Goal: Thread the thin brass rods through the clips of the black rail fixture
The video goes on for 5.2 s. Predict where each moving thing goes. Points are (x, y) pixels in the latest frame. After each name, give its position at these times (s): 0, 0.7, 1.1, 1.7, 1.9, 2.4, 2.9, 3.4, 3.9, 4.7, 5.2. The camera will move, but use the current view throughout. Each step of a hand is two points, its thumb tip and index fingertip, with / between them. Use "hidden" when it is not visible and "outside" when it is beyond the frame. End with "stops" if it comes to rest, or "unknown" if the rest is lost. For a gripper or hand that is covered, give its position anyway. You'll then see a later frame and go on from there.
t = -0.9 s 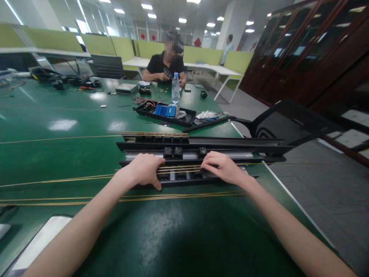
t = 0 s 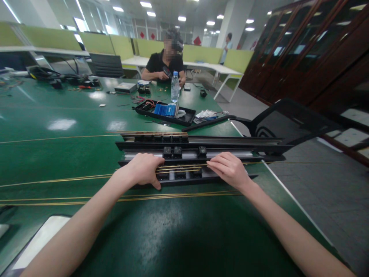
right hand: (211, 167)/(207, 166) (220, 167)/(215, 167) (221, 166)/(219, 166) (228, 165)/(226, 167) (230, 165)/(229, 166) (235, 165)/(234, 166) (238, 165)/(238, 166) (241, 165)/(241, 165) (239, 166)/(239, 159) (199, 162)/(204, 173) (195, 166)/(203, 172)

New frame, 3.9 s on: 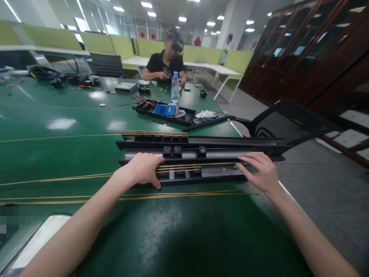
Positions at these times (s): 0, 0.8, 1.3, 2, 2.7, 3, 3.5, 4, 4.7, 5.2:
left hand: (160, 187)/(162, 166) (159, 188)/(161, 167) (159, 188)/(161, 166) (158, 188)/(161, 166) (159, 187)/(161, 166) (158, 188)/(161, 167) (158, 188)/(158, 169) (159, 188)/(160, 169) (145, 185)/(156, 166) (154, 187)/(161, 165)
right hand: (239, 165)/(238, 159) (199, 161)/(204, 172) (195, 165)/(203, 171) (202, 165)/(202, 169) (204, 166)/(201, 167) (206, 166)/(202, 167) (208, 164)/(206, 166) stops

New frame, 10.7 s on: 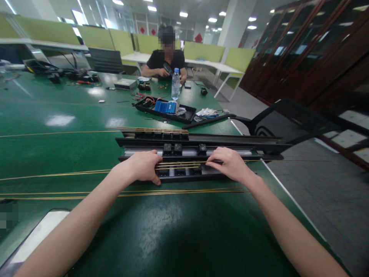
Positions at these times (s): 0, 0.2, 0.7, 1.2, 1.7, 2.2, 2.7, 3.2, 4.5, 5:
right hand: (208, 163)/(209, 164) (208, 163)/(210, 164) (209, 163)/(212, 164) (221, 163)/(219, 164) (222, 162)/(221, 163) (204, 164)/(200, 163) (204, 164)/(201, 162) (206, 163)/(202, 161) (227, 165)/(222, 161) (236, 165)/(232, 161)

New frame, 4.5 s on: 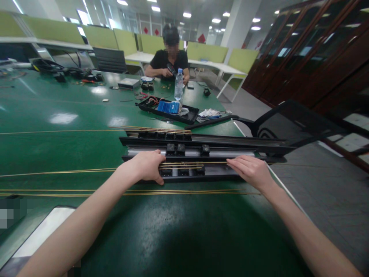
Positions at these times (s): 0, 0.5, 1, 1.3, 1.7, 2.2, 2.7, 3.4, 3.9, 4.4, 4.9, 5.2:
right hand: (232, 166)/(227, 162) (242, 166)/(237, 163) (217, 162)/(216, 166) (203, 162)/(208, 172) (206, 163)/(207, 170) (211, 165)/(205, 162) (214, 165)/(212, 164) (222, 166)/(219, 163) (233, 166)/(229, 163) (246, 167)/(242, 163) (250, 168)/(248, 163) (231, 167)/(227, 161)

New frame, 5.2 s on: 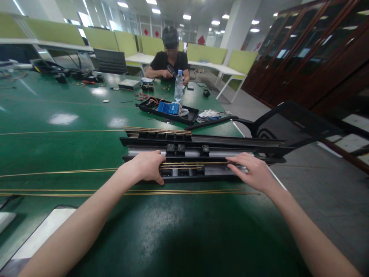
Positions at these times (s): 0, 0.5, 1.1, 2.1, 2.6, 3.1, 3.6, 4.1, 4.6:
right hand: (231, 166)/(226, 161) (199, 160)/(206, 171) (203, 162)/(203, 167) (212, 164)/(210, 164) (224, 166)/(220, 164) (241, 166)/(236, 162) (247, 166)/(243, 161) (215, 165)/(208, 159) (206, 165)/(198, 163)

